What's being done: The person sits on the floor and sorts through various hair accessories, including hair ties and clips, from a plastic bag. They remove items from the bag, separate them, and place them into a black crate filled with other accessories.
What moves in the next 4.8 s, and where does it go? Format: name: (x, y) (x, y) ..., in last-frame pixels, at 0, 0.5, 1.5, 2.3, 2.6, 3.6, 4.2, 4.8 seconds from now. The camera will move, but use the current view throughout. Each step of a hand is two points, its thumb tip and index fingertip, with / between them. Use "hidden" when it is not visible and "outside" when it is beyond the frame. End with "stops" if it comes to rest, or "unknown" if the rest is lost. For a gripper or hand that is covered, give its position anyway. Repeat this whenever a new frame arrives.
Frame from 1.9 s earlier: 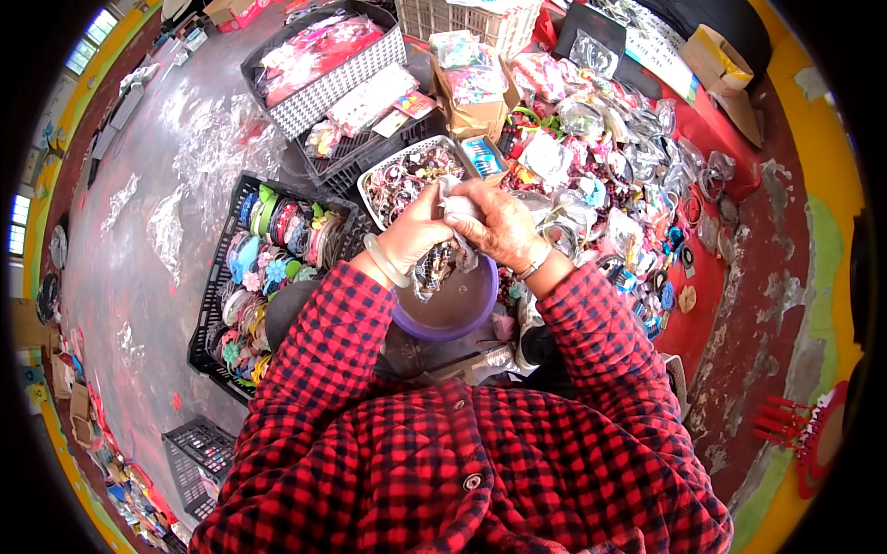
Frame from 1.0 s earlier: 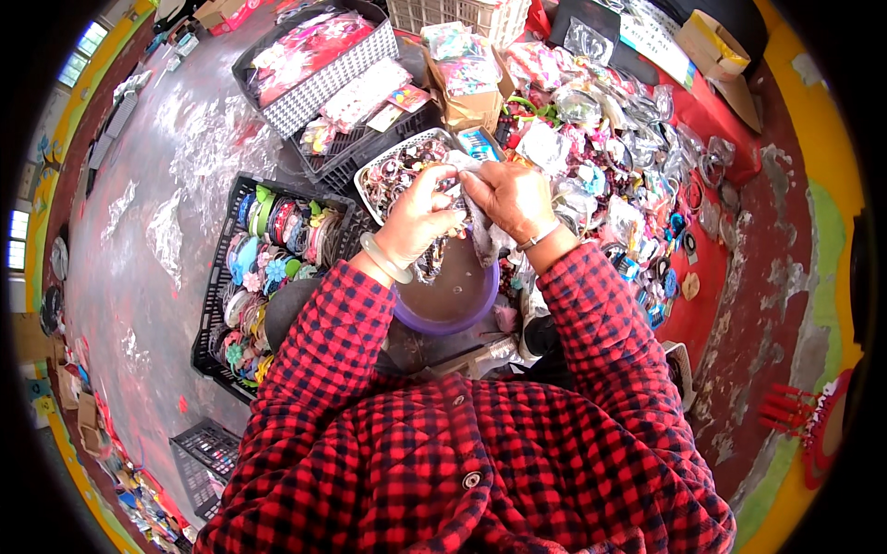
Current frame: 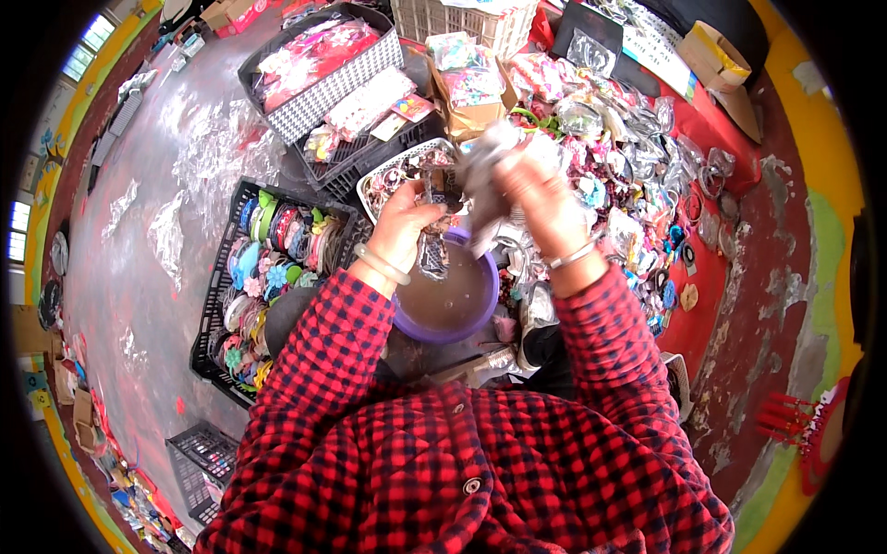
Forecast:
navy and tan patterned fabric headband: (439, 222) (454, 222) (479, 230) (483, 229) (472, 203) (454, 229) (447, 214) (436, 214)
grey wiping cloth: (485, 180) (459, 181) (470, 174) (502, 164) (566, 153) (449, 185) (483, 217) (523, 169)
left hand: (441, 208)/(446, 186) (462, 235)/(475, 214) (472, 266)/(486, 236) (465, 283)/(489, 258) (450, 268)/(466, 243) (457, 241)/(465, 194) (450, 235)/(458, 183) (436, 197)/(447, 181)
right hand: (500, 169)/(492, 167) (472, 172)/(467, 169) (484, 168)/(473, 160) (526, 140)/(506, 133) (600, 133)/(583, 128) (476, 207)/(454, 194) (487, 216)/(477, 207) (553, 136)/(541, 119)

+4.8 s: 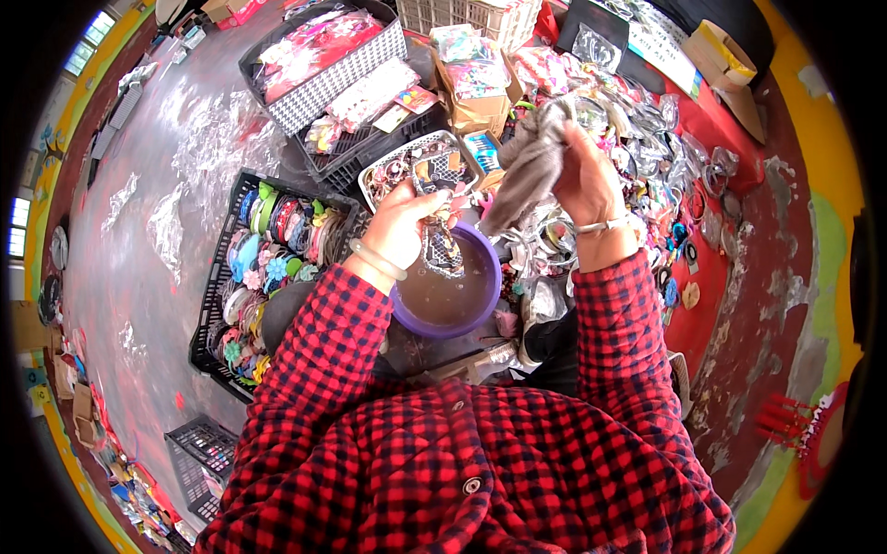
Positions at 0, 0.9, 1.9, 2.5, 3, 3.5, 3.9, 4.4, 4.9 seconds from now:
navy and tan patterned fabric headband: (441, 208) (429, 184) (427, 163) (398, 161) (396, 167) (401, 172) (412, 171) (405, 184) (426, 166)
grey wiping cloth: (531, 163) (532, 179) (400, 185) (521, 144) (454, 158) (455, 185) (453, 168) (424, 170) (453, 158)
left hand: (441, 190)/(453, 174) (423, 176)/(438, 164) (385, 160)/(419, 147) (380, 154)/(401, 138) (357, 152)/(390, 141) (363, 154)/(403, 144) (393, 161)/(426, 146) (399, 164)/(429, 148) (431, 182)/(434, 153)
right hand: (562, 130)/(550, 113) (575, 134)/(560, 131) (451, 226)/(414, 214) (536, 144)/(521, 126) (471, 176)/(460, 164) (461, 208)/(446, 183) (454, 189)/(448, 157) (443, 221)/(434, 190) (451, 191)/(455, 148)

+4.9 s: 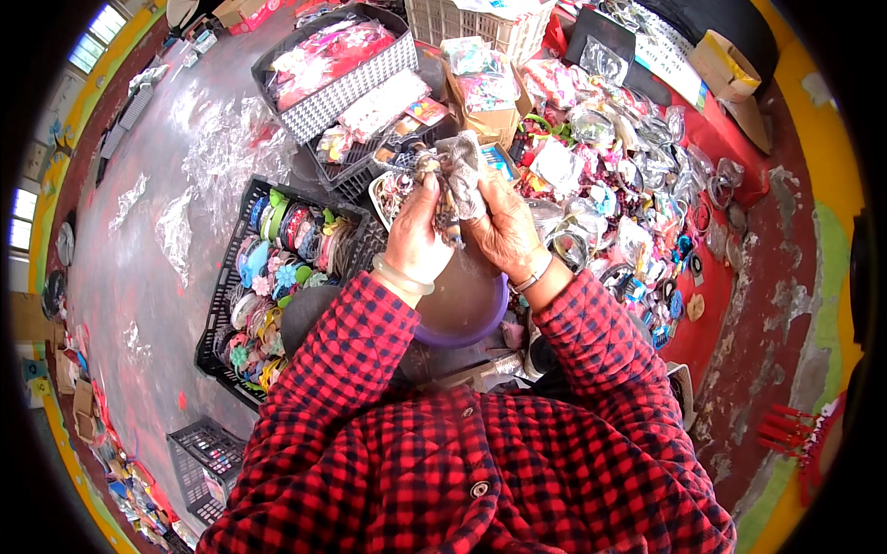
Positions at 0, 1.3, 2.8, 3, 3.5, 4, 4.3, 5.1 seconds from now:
navy and tan patterned fabric headband: (437, 180) (424, 195) (429, 191) (404, 206) (399, 201) (390, 206) (378, 201) (372, 163)
grey wiping cloth: (463, 173) (459, 235) (461, 241) (459, 248) (463, 251) (466, 261) (476, 255) (519, 173)
left hand: (442, 197)/(444, 168) (404, 175)/(435, 173) (402, 179)/(436, 181) (374, 179)/(398, 188) (352, 163)/(405, 161) (356, 162)/(385, 156) (330, 159)/(360, 149) (419, 186)/(409, 149)
right hand: (461, 205)/(465, 163) (450, 242)/(440, 237) (460, 254)/(447, 243) (463, 257)/(453, 245) (450, 255)/(442, 250) (448, 264)/(440, 257) (465, 257)/(457, 249) (533, 156)/(534, 134)

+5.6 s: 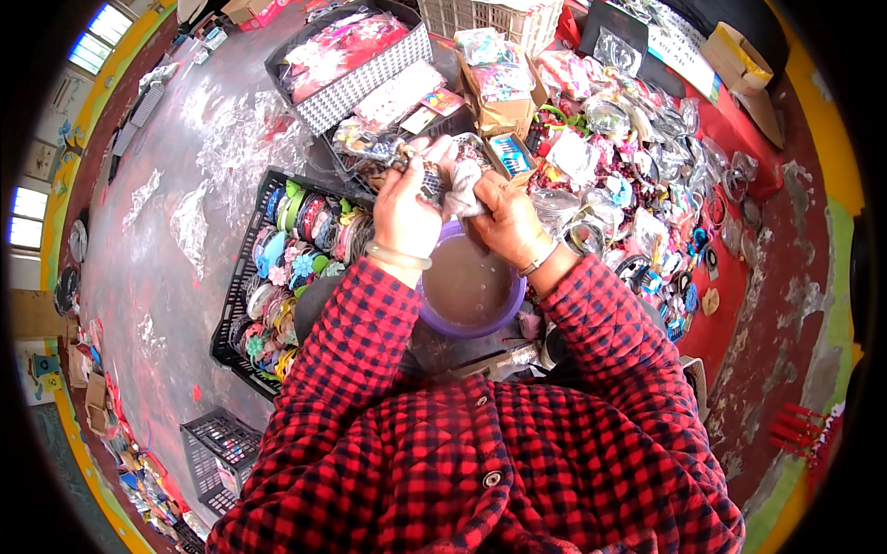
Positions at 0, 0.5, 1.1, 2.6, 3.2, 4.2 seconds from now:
navy and tan patterned fabric headband: (402, 161) (425, 145) (432, 184) (458, 200) (494, 190) (489, 240)
grey wiping cloth: (464, 187) (474, 170) (536, 175) (482, 185) (547, 152) (488, 193)
left hand: (416, 161)/(431, 142) (457, 200)/(461, 148) (414, 154)/(445, 146) (487, 225)/(496, 192) (500, 242)/(509, 211) (502, 246)/(511, 217)
right hand: (476, 214)/(470, 198) (486, 186)/(486, 159) (557, 137)/(539, 131) (508, 176)/(505, 151) (554, 139)/(555, 122) (502, 191)/(499, 179)

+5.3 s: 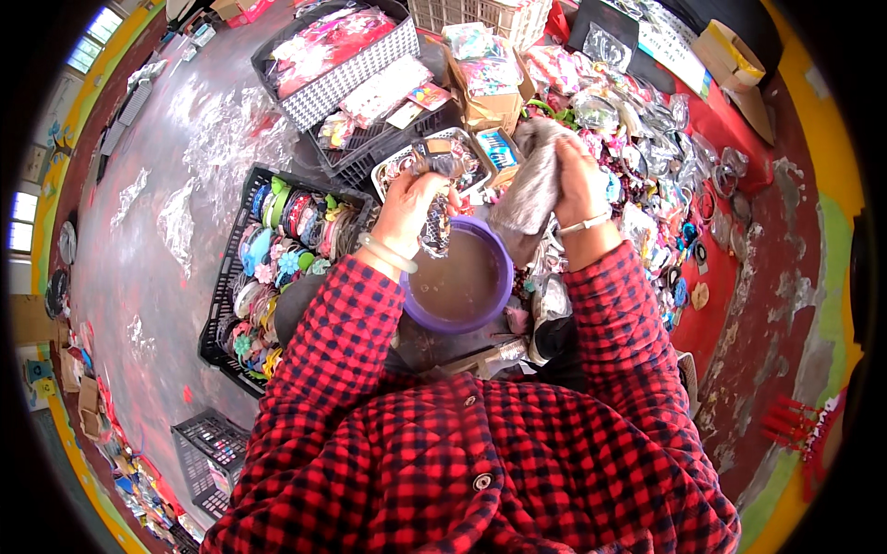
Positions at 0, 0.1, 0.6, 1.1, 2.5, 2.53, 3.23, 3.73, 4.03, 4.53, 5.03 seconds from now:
navy and tan patterned fabric headband: (437, 208) (436, 210) (445, 250) (482, 206) (443, 174) (444, 174) (421, 168) (398, 169) (394, 166) (391, 168) (403, 170)
grey wiping cloth: (532, 183) (537, 182) (446, 192) (508, 203) (456, 215) (455, 215) (456, 204) (507, 176) (421, 194) (507, 177) (449, 173)
left hand: (445, 172)/(455, 171) (441, 167)/(453, 177) (468, 205)/(478, 187) (489, 236)/(498, 236) (421, 164)/(447, 159) (420, 164)/(447, 160) (403, 162)/(430, 160) (359, 149)/(379, 143) (394, 155)/(414, 151) (358, 148)/(384, 144) (391, 157)/(406, 135)
right hand: (552, 137)/(539, 127) (565, 136)/(553, 126) (460, 189)/(453, 162) (507, 152)/(497, 147) (445, 202)/(455, 193) (445, 206)/(454, 195) (460, 221)/(451, 202) (503, 158)/(500, 130) (448, 206)/(425, 176) (512, 156)/(504, 144) (452, 199)/(447, 161)

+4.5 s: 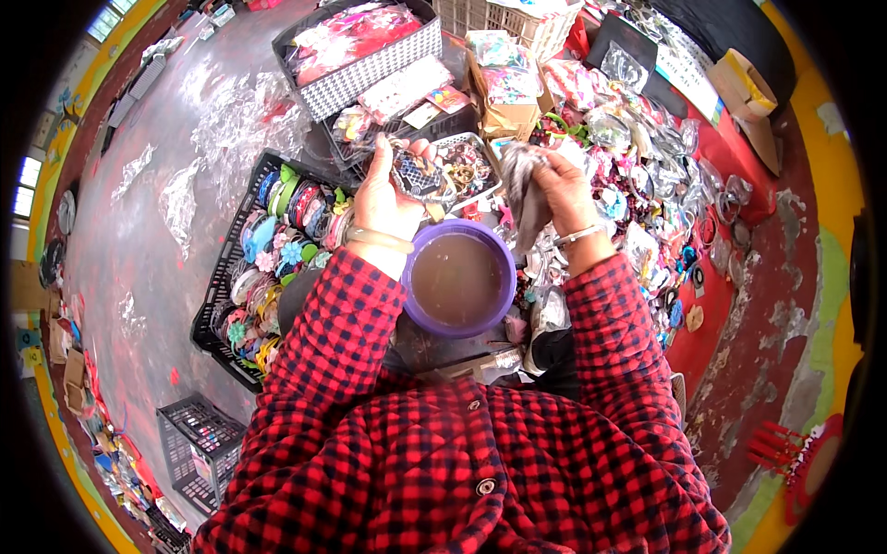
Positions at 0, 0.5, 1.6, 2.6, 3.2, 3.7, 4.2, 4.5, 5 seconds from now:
navy and tan patterned fabric headband: (412, 166) (426, 170) (472, 148) (508, 201) (497, 171) (487, 190) (459, 172) (488, 199) (489, 205)
grey wiping cloth: (524, 187) (472, 178) (569, 172) (564, 151) (518, 192) (540, 164) (526, 157) (546, 156) (580, 156)
left hand: (380, 143)/(407, 141) (416, 155)/(432, 135) (460, 175)/(470, 157) (480, 235)/(500, 216) (499, 232)/(503, 219) (486, 212)/(502, 193) (460, 194)/(480, 175) (489, 222)/(504, 199) (494, 215)/(510, 190)
right hand: (531, 167)/(523, 154) (473, 204)/(471, 166) (609, 150)/(587, 136) (578, 151)/(562, 141) (506, 193)/(507, 189) (518, 175)/(526, 155) (532, 173)/(531, 156) (503, 198)/(497, 190) (536, 177)/(529, 161)

